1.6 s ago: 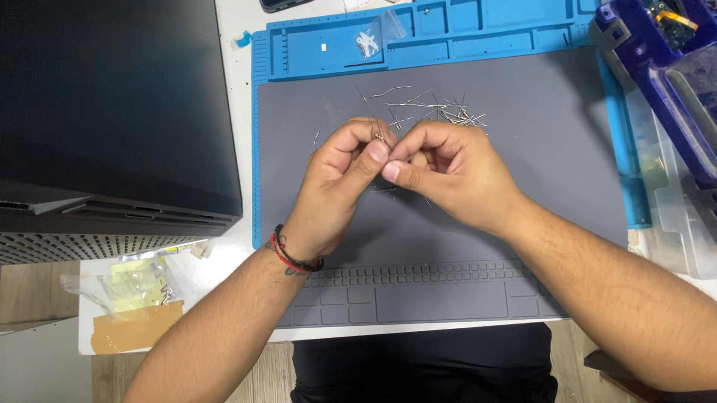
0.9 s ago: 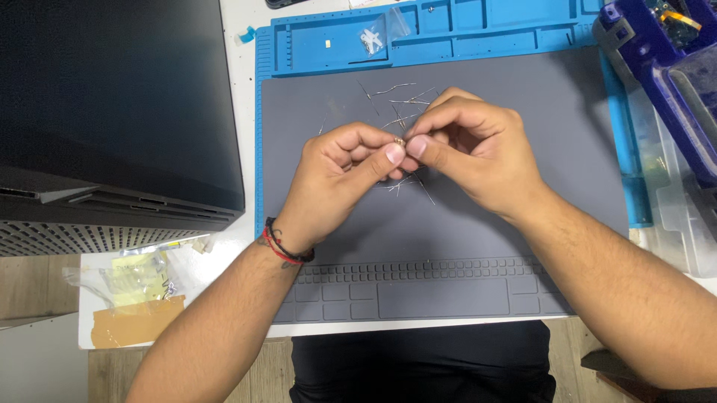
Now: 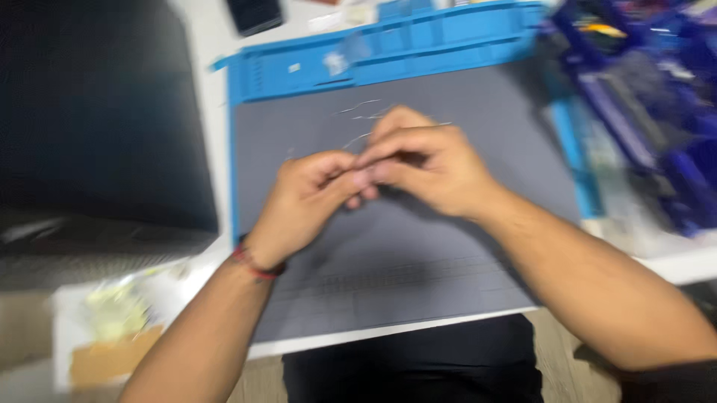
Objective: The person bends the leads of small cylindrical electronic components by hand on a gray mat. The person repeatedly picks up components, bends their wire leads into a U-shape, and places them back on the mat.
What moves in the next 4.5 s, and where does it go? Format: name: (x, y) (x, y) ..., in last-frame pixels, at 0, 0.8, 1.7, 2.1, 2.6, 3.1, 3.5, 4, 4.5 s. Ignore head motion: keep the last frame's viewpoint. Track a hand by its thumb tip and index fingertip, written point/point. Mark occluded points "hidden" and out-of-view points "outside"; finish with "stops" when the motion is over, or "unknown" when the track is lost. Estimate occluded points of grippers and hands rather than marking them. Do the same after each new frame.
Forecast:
small bunch of resistors: hidden hidden hidden hidden hidden (394, 160) (382, 168) stops
left hand: (366, 175)/(374, 174) (385, 195)/(380, 192) (352, 189)/(348, 175) (357, 205)/(343, 204) (352, 190)/(341, 200) (362, 194)/(349, 203) (353, 172)/(352, 177) (363, 172)/(370, 177) (372, 181)/(380, 177)
right hand: (368, 169)/(358, 161) outside (587, 144)/(586, 110) (384, 203)/(395, 189) (394, 186)/(400, 182) (402, 162)/(396, 147) (387, 169)/(389, 165) (379, 174)/(380, 164) (382, 169)/(387, 162)

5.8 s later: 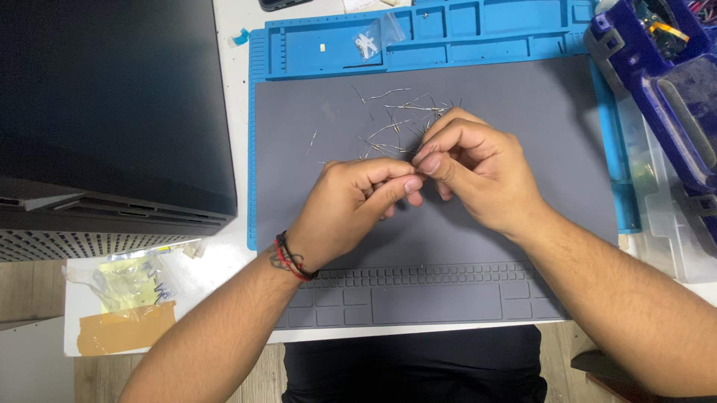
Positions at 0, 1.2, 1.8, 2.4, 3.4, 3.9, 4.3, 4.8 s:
small bunch of resistors: (417, 170) (423, 194) (416, 177) (416, 172) (421, 194) hidden hidden hidden
left hand: (416, 184)/(420, 193) (420, 202)/(427, 212) (418, 189)/(423, 190) (413, 185)/(417, 168) (408, 202)/(416, 202) (399, 171)/(403, 164) (409, 178)/(414, 171) (430, 214)/(421, 151)
right hand: (421, 158)/(422, 163) (430, 183)/(422, 173) (423, 170)/(422, 164) (423, 160)/(413, 163) (445, 183)/(444, 179) outside outside (401, 162)/(408, 72)

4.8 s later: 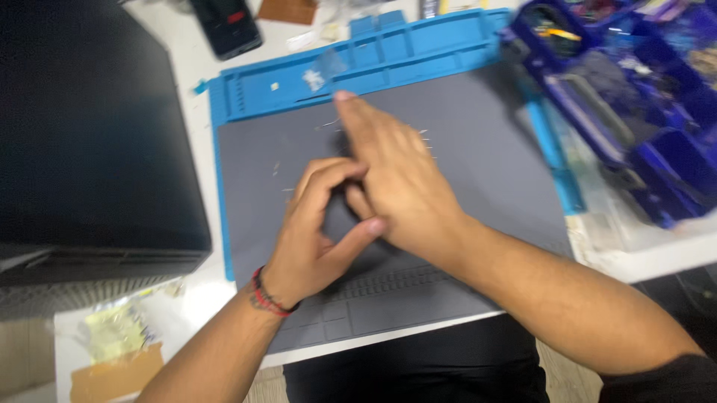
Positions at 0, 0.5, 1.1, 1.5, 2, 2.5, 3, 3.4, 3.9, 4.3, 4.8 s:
beige resistor with wire leads: (276, 169) (276, 169) (276, 169) (276, 169) (276, 169) (276, 169) (276, 169) (276, 169) (277, 166) (277, 164) (291, 190)
left hand: (381, 222)/(363, 167) (388, 229)/(366, 178) (390, 230)/(370, 164) (388, 228)/(370, 170) (386, 226)/(370, 180) (388, 229)/(368, 169) (389, 231)/(372, 169) (378, 220)/(372, 175) (277, 165)/(269, 170) (271, 175)/(263, 183) (291, 197)/(274, 213)
right hand: (353, 179)/(343, 100) (336, 205)/(355, 102) (342, 206)/(357, 94) (341, 202)/(357, 92) (332, 211)/(355, 97) (327, 219)/(358, 92) (330, 217)/(362, 87) (336, 217)/(358, 94) (363, 159)/(381, 73) (364, 160)/(359, 94) (362, 162)/(353, 106)

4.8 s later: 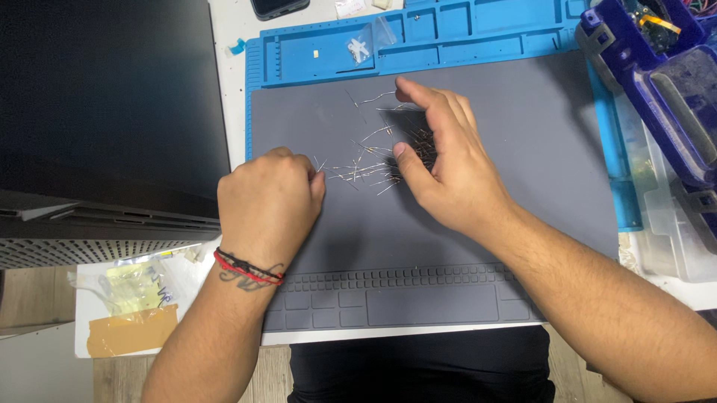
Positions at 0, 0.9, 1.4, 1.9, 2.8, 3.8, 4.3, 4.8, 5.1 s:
beige resistor with wire leads: (319, 168) (347, 145) (374, 158) (377, 154) (379, 150) (381, 152) (381, 155) stops
left hand: (318, 175)/(298, 190) (339, 168)/(331, 170) (369, 159)/(363, 167) (370, 160)/(374, 153) (375, 161)/(376, 163) (369, 150)/(377, 156) (371, 152)/(379, 156) (377, 165)/(387, 164) (378, 166)/(387, 161)
right hand: (401, 147)/(400, 84) (377, 171)/(371, 129) (378, 170)/(370, 148) (384, 158)/(381, 143) (392, 148)/(385, 123) (391, 153)/(390, 142) (388, 159)/(386, 123) (387, 149)/(383, 132) (384, 153)/(385, 146)

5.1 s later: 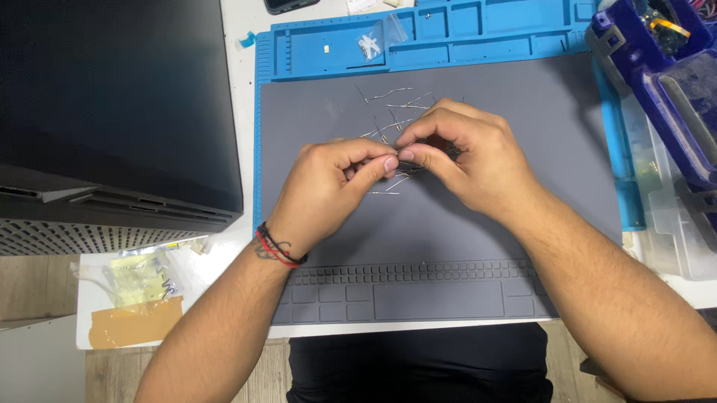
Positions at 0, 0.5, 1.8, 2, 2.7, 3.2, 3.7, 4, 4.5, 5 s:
beige resistor with wire leads: (398, 154) (394, 153) (401, 153) (402, 158) (404, 163) (415, 142) (441, 101) (422, 116) (399, 144) (403, 147)
beige resistor with wire leads: (384, 193) (384, 193) (384, 193) (384, 193) (384, 193) (384, 193) (384, 193) (389, 178) (398, 150) (403, 150)
left hand: (390, 163)/(399, 158) (387, 162)/(395, 159) (397, 162)/(409, 171) (400, 165)/(410, 176) (403, 173)/(416, 181) (395, 168)/(403, 168) (375, 193)/(353, 201) (377, 160)/(374, 164) (395, 155)/(395, 156) (405, 164)/(408, 158)
right hand: (397, 149)/(398, 143) (402, 149)/(404, 147) (403, 152)/(393, 140) (404, 156)/(395, 147) (405, 158)/(405, 152) (421, 131)/(422, 128) (442, 96)/(450, 95) (423, 120)/(428, 116) (402, 144)/(404, 142) (409, 139)/(408, 141)

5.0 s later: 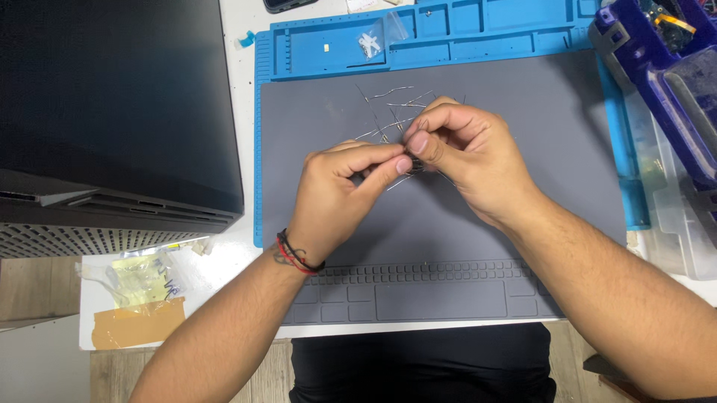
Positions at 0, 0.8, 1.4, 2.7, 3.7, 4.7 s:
left hand: (408, 164)/(411, 157) (396, 159)/(392, 175) (404, 165)/(410, 171) (394, 155)/(396, 153) (334, 172)/(346, 142) (401, 159)/(403, 143)
right hand: (411, 139)/(411, 141) (404, 145)/(409, 143) (406, 159)/(403, 151) outside (414, 181)/(408, 145) (421, 147)/(416, 148)

